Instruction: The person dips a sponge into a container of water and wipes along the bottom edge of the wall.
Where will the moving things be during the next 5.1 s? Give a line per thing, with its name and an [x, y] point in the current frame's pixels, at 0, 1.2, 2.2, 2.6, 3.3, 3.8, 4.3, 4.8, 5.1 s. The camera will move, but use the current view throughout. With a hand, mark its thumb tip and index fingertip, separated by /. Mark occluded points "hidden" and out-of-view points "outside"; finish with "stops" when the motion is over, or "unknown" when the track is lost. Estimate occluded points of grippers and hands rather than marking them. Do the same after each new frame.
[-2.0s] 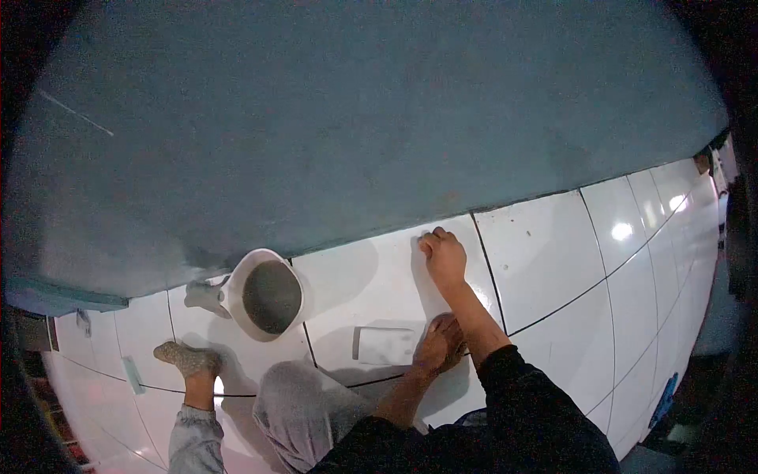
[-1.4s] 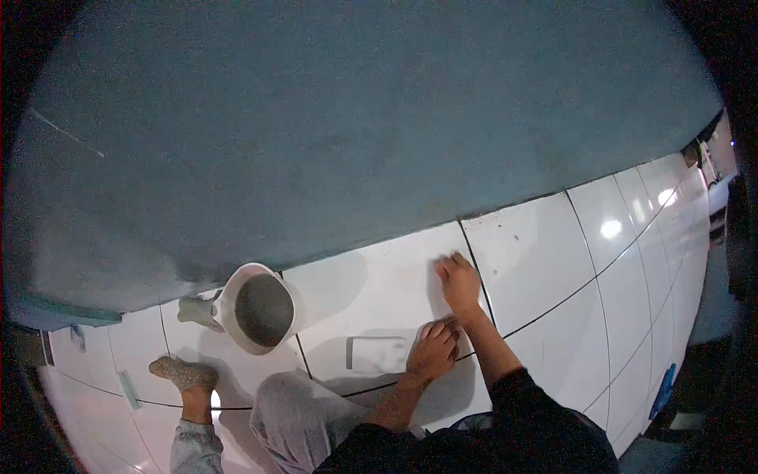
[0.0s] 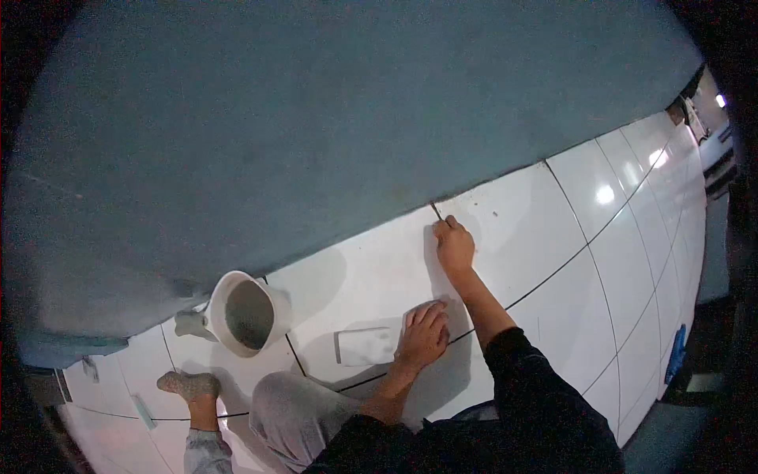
white water dipper with gray-green handle: [245, 313] [260, 295] [233, 376] [243, 406] stops
small grayish-white sponge: hidden [398, 351] [213, 407] [219, 413] [246, 421] [236, 432] [242, 424] stops
left hand: [443, 327]/[443, 314] [206, 337]/[194, 317] [237, 440]/[226, 432] [252, 460]/[233, 448] [256, 467]/[241, 458] [256, 466]/[244, 458] [256, 465]/[239, 455] [256, 466]/[241, 459] [261, 461]/[220, 445]
right hand: [442, 232]/[442, 232] [403, 346]/[402, 346] [208, 399]/[202, 396] [216, 423]/[212, 414] [248, 425]/[237, 418] [232, 435]/[233, 429] [239, 426]/[236, 422] stops

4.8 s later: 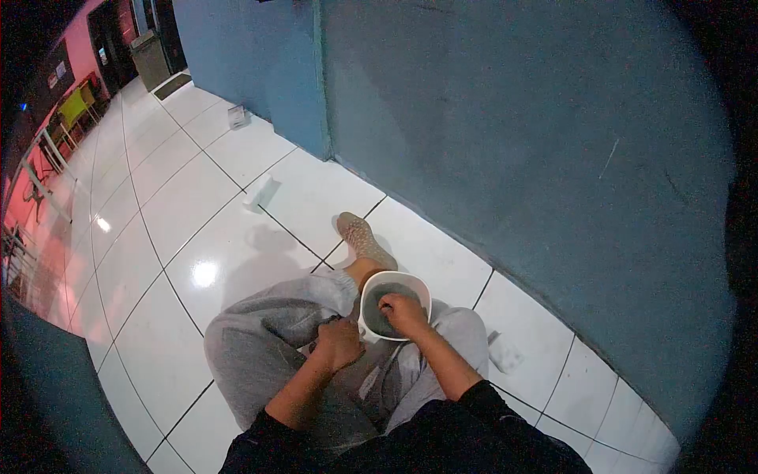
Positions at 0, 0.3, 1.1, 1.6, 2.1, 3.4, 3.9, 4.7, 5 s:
left hand: [365, 343]/[350, 325] [363, 344]/[353, 299] [361, 343]/[351, 315] [359, 343]/[355, 306] [365, 345]/[350, 322] [363, 345]/[352, 297] [362, 345]/[352, 307] [363, 345]/[351, 321] [365, 344]/[350, 329]

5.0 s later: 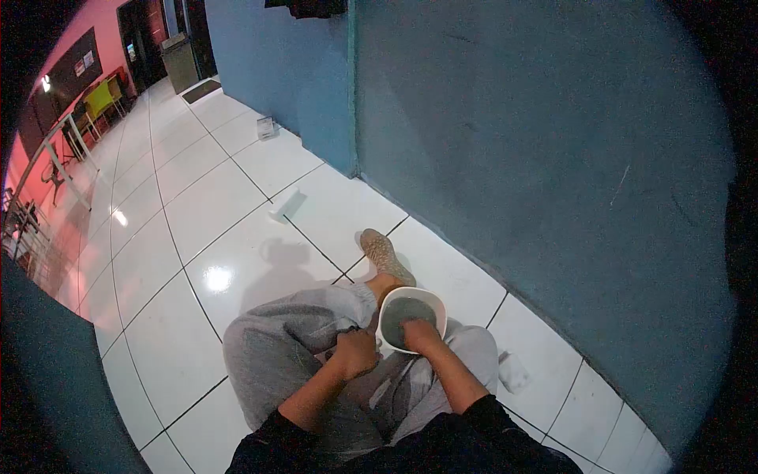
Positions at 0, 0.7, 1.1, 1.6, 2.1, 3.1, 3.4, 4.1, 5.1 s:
small grayish-white sponge: hidden hidden hidden hidden [520, 330] [539, 332] [550, 342] [529, 321] [520, 297]
left hand: [381, 354]/[367, 339] [379, 354]/[368, 335] [386, 350]/[375, 307] [396, 330]/[381, 299] [431, 344]/[432, 321] [506, 346]/[503, 340] [507, 345]/[500, 337] [507, 336]/[499, 333] [510, 337]/[502, 334]
right hand: [405, 331]/[402, 324] [402, 313]/[403, 311] [407, 302]/[407, 300] [416, 311]/[417, 306] [528, 323]/[516, 319] [537, 332]/[541, 327] [548, 337]/[551, 336] [529, 318]/[532, 320] [522, 294]/[525, 299]

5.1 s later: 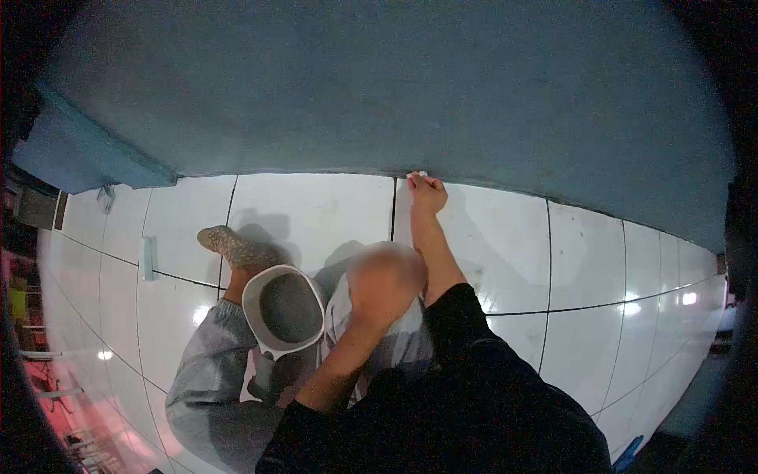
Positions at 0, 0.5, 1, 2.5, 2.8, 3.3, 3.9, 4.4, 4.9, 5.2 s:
small grayish-white sponge: [417, 175] [429, 176] [465, 180] [414, 171] [471, 177] [432, 173] [451, 177] [444, 176] [448, 177] [460, 178]
right hand: [417, 171]/[425, 175] [428, 178]/[432, 175] [459, 176]/[464, 179] [414, 171]/[419, 173] [468, 177]/[473, 177] [429, 173]/[433, 173] [449, 175]/[452, 177] [442, 175]/[448, 178] [445, 175]/[450, 178] [457, 177]/[462, 180]

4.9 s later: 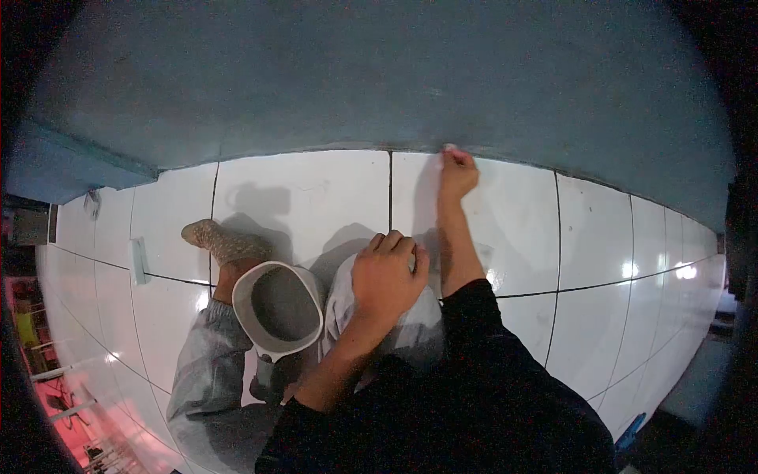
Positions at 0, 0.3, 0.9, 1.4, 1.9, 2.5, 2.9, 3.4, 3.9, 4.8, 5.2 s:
small grayish-white sponge: [450, 148] [463, 149] [419, 147] [465, 148] [477, 153] [386, 147] [465, 182] [447, 188] [445, 180] [439, 169] [388, 156]
right hand: [446, 147]/[452, 150] [459, 149]/[465, 152] [422, 148]/[426, 148] [463, 150]/[466, 149] [474, 152]/[479, 150] [395, 152]/[394, 148] [466, 183]/[466, 180] [449, 196]/[448, 186] [447, 183]/[445, 178] [445, 177]/[443, 175] [396, 167]/[395, 163]

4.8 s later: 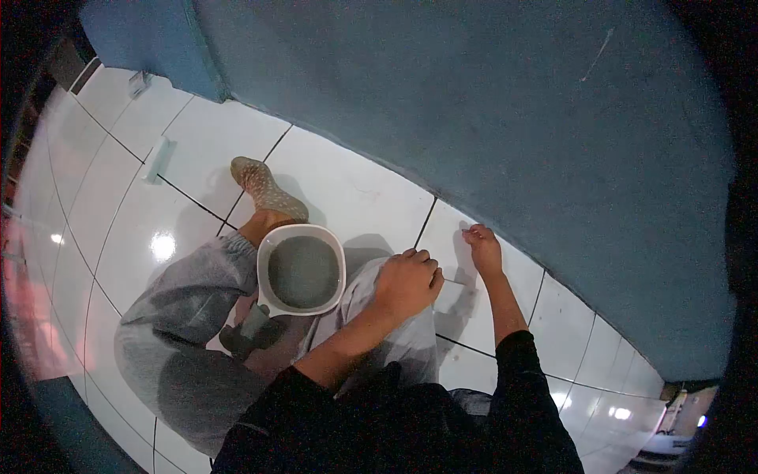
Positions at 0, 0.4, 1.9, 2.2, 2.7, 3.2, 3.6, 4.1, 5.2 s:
small grayish-white sponge: [467, 228] [438, 199] [459, 199] hidden hidden hidden hidden hidden hidden
right hand: [469, 236]/[467, 233] [440, 209]/[440, 207] [457, 211]/[452, 204] [445, 204]/[444, 198] [397, 178]/[395, 173] [417, 186]/[411, 179] [441, 200]/[437, 194] [401, 176]/[394, 166] [458, 209]/[453, 199]

